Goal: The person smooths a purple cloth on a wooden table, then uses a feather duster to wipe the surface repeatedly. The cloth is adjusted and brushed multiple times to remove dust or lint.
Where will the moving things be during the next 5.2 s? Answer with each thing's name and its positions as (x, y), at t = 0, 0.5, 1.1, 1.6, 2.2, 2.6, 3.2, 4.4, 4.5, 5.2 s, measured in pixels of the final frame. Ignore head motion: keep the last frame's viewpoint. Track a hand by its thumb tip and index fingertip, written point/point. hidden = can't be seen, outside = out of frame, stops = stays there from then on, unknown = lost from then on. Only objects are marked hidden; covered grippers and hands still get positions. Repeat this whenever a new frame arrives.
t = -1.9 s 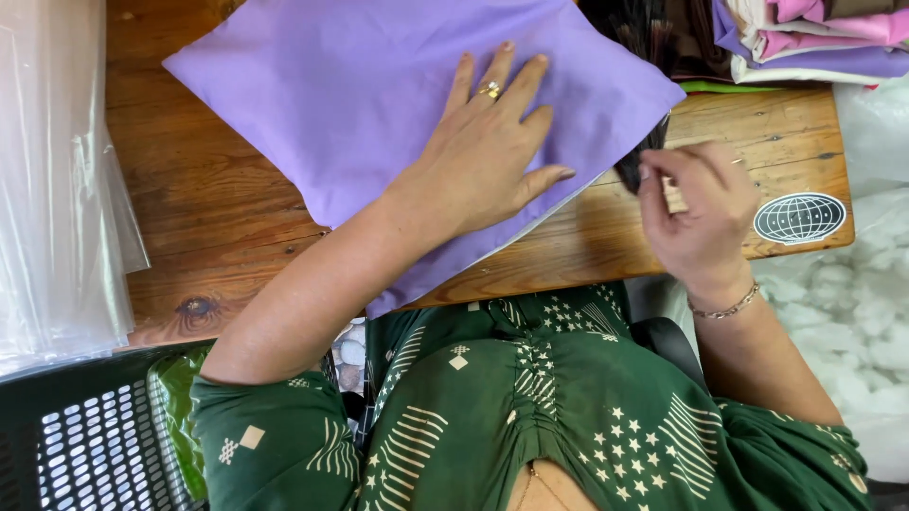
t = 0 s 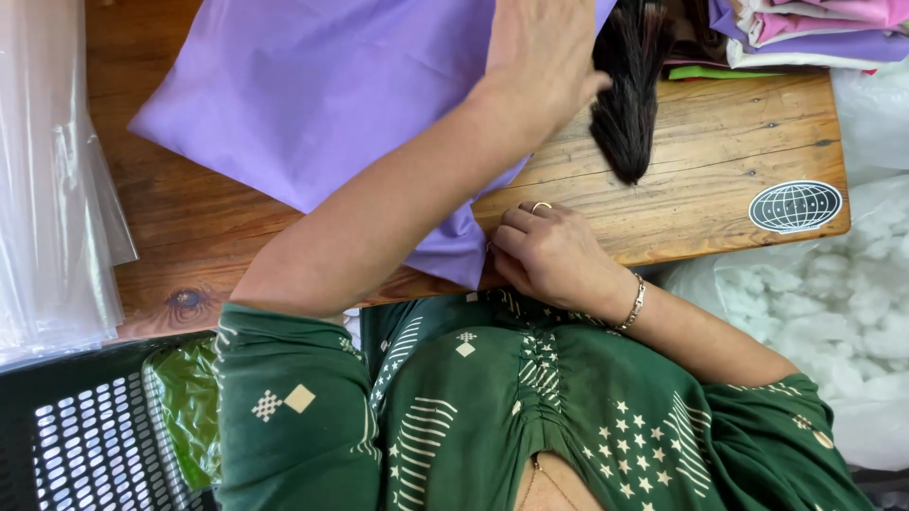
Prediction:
purple cushion: (376, 92) (364, 87) (460, 120) (450, 158) (450, 121) (445, 112) (452, 119) (470, 117) (462, 117) (474, 112)
left hand: (600, 102)/(557, 22) (514, 72)/(527, 79) (459, 31)/outside (474, 189)/(449, 111) (398, 86)/(373, 88) (413, 94)/(339, 14) (427, 86)/(425, 67) (466, 96)/(427, 39) (465, 101)/(422, 50) (464, 94)/(427, 62)
right hand: (496, 249)/(510, 248) (477, 284)/(493, 283) (675, 220)/(687, 199) (500, 225)/(481, 157) (492, 68)/(488, 49) (464, 133)/(471, 40) (467, 93)/(462, 58) (482, 44)/(480, 24) (464, 69)/(456, 42) (483, 27)/outside

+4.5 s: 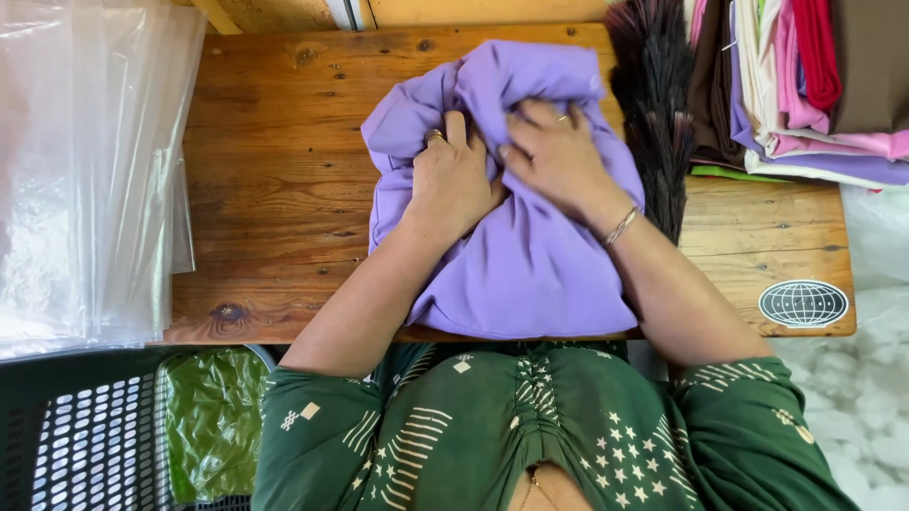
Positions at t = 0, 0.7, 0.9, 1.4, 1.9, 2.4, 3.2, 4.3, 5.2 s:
purple cushion: (504, 187) (517, 186) (513, 190) (481, 210) (459, 181) (455, 180) (484, 162) (473, 200) (494, 197)
left hand: (510, 175)/(478, 128) (512, 171)/(482, 139) (517, 180)/(488, 169) (488, 149)/(460, 83) (384, 90)/(377, 112) (465, 149)/(443, 89) (479, 160)/(443, 123) (459, 170)/(448, 72) (478, 158)/(460, 149)
right hand: (512, 148)/(508, 125) (535, 118)/(540, 89) (524, 140)/(544, 72) (490, 199)/(485, 160) (576, 150)/(573, 126) (491, 211)/(484, 155) (550, 144)/(573, 78) (500, 198)/(492, 159) (537, 158)/(546, 135)

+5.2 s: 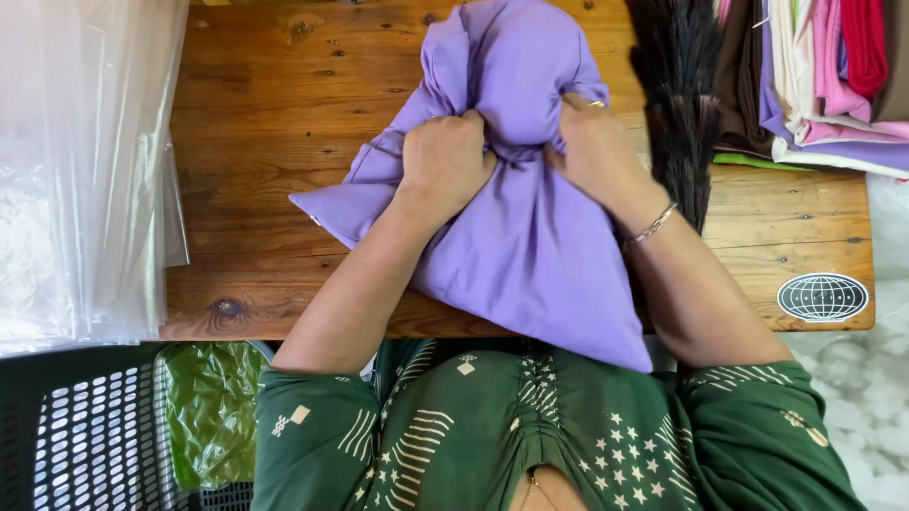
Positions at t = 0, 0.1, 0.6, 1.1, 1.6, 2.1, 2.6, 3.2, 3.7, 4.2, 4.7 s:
purple cushion: (504, 185) (507, 167) (501, 179) (497, 144) (486, 126) (510, 148) (519, 169) (512, 173) (470, 124) (484, 122) (526, 161)
left hand: (488, 143)/(468, 133) (480, 137)/(448, 142) (469, 143)/(465, 103) (484, 135)/(446, 69) (503, 130)/(458, 67) (508, 137)/(485, 95) (511, 165)/(475, 179) (487, 125)/(455, 109) (507, 134)/(467, 96) (466, 140)/(408, 46) (507, 161)/(498, 118)
right hand: (551, 143)/(561, 118) (590, 116)/(605, 96) (543, 161)/(527, 133) (551, 174)/(552, 132) (564, 218)/(588, 168) (612, 107)/(652, 49) (593, 128)/(600, 88) (611, 89)/(616, 85) (570, 169)/(543, 128) (570, 180)/(575, 98) (652, 71)/(672, 38)

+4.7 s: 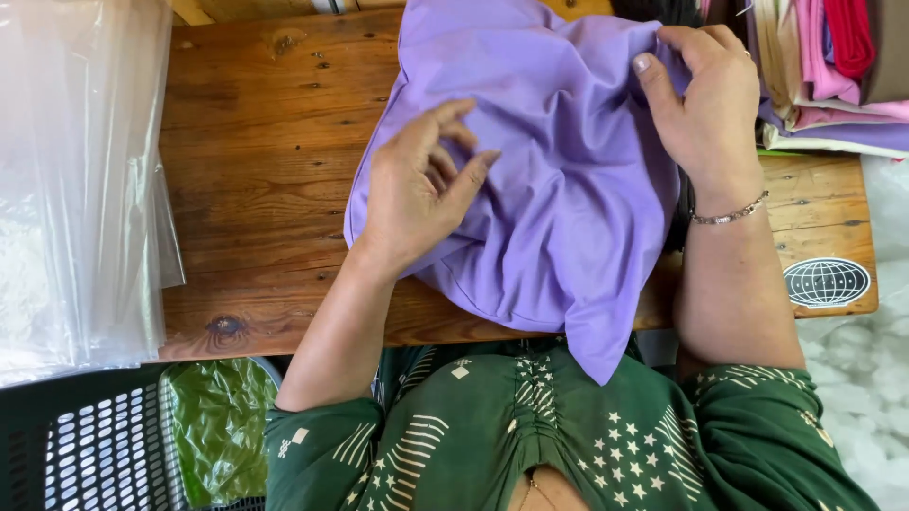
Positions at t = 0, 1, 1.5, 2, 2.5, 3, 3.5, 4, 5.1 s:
purple cushion: (518, 163) (506, 215) (514, 200) (521, 192) (477, 143) (469, 126) (479, 113) (481, 112) (511, 136)
left hand: (496, 166)/(485, 123) (512, 192)/(478, 153) (477, 155)/(433, 89) (444, 146)/(447, 126) (499, 140)/(471, 82) (474, 124)/(441, 63) (482, 122)/(450, 67) (453, 120)/(432, 95) (453, 90)/(392, 22)
right hand: (640, 68)/(659, 34) (519, 177)/(521, 107) (574, 93)/(588, 73) (581, 117)/(579, 91) (526, 211)/(503, 126) (525, 155)/(541, 153) (546, 131)/(555, 111) (565, 116)/(580, 99) (578, 135)/(604, 45)

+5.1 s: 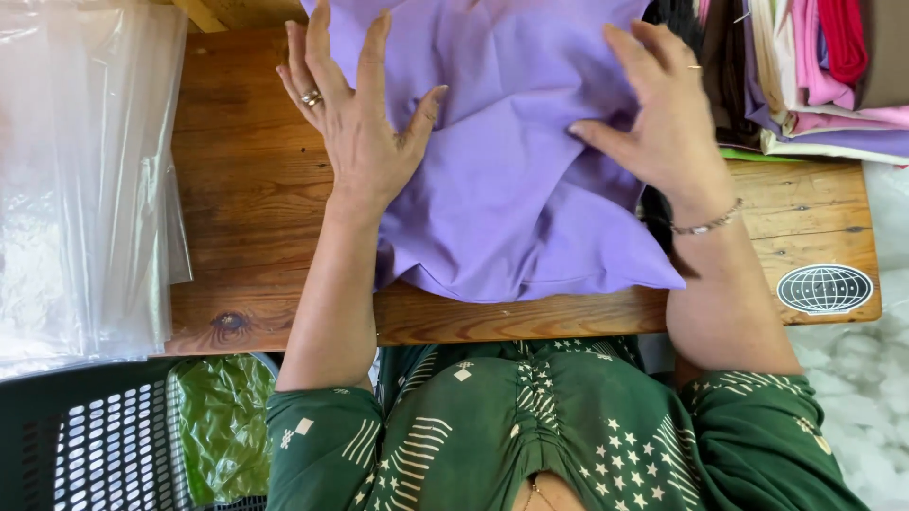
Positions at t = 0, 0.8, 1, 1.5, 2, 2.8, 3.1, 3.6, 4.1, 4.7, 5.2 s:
purple cushion: (504, 135) (504, 153) (501, 142) (490, 120) (491, 172) (504, 125) (562, 112) (496, 179) (498, 160) (515, 199) (514, 210)
left hand: (447, 90)/(387, 24) (495, 134)/(447, 65) (459, 120)/(449, 103) (506, 212)/(491, 125) (484, 232)/(499, 194) (374, 108)/(356, 110) (365, 140)/(338, 104) (429, 147)/(383, 81) (460, 137)/(414, 104) (553, 259)/(550, 170) (547, 230)/(538, 159)
right hand: (571, 134)/(595, 45) (543, 185)/(558, 95) (571, 107)/(573, 101) (546, 224)/(547, 167) (601, 204)/(581, 186) (638, 75)/(655, 60) (843, 107)/(816, 64) (563, 204)/(586, 71) (559, 133)/(581, 112) (549, 92)/(572, 48) (562, 127)/(550, 109)

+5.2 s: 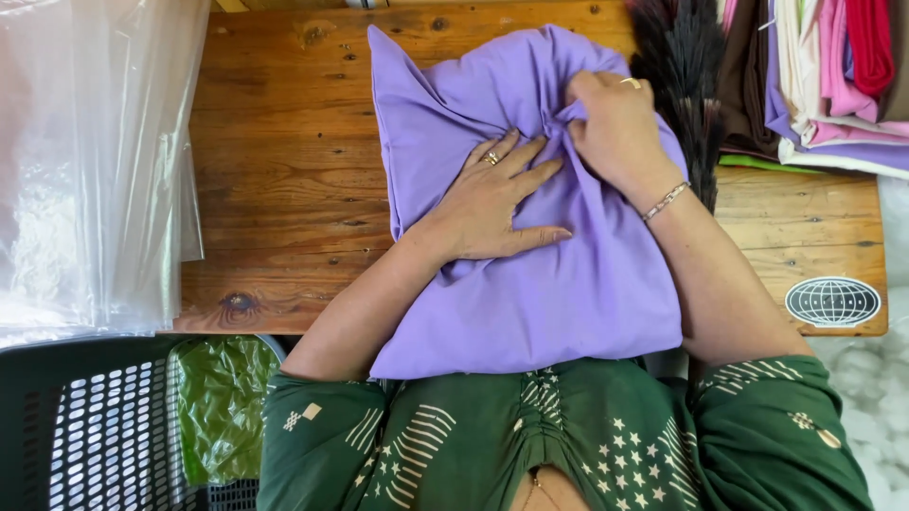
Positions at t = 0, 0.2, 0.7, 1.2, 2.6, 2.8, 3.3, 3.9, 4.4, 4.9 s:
purple cushion: (528, 206) (526, 188) (526, 198) (515, 185) (520, 120) (514, 114) (515, 97) (515, 108) (511, 96) (509, 102)
left hand: (562, 227)/(556, 156) (510, 125)/(463, 53) (492, 135)/(489, 113) (415, 60)/(389, 35) (477, 156)/(492, 137) (459, 137)/(441, 117) (478, 210)/(484, 160) (484, 226)/(454, 104) (471, 146)/(444, 109) (462, 164)/(469, 139)
right hand: (580, 126)/(569, 107) (600, 108)/(622, 32) (580, 108)/(577, 81) (604, 98)/(624, 79) (581, 139)/(581, 111) (592, 126)/(623, 89) (556, 196)/(564, 161) (570, 217)/(560, 134) (596, 169)/(613, 126) (593, 140)/(597, 126)

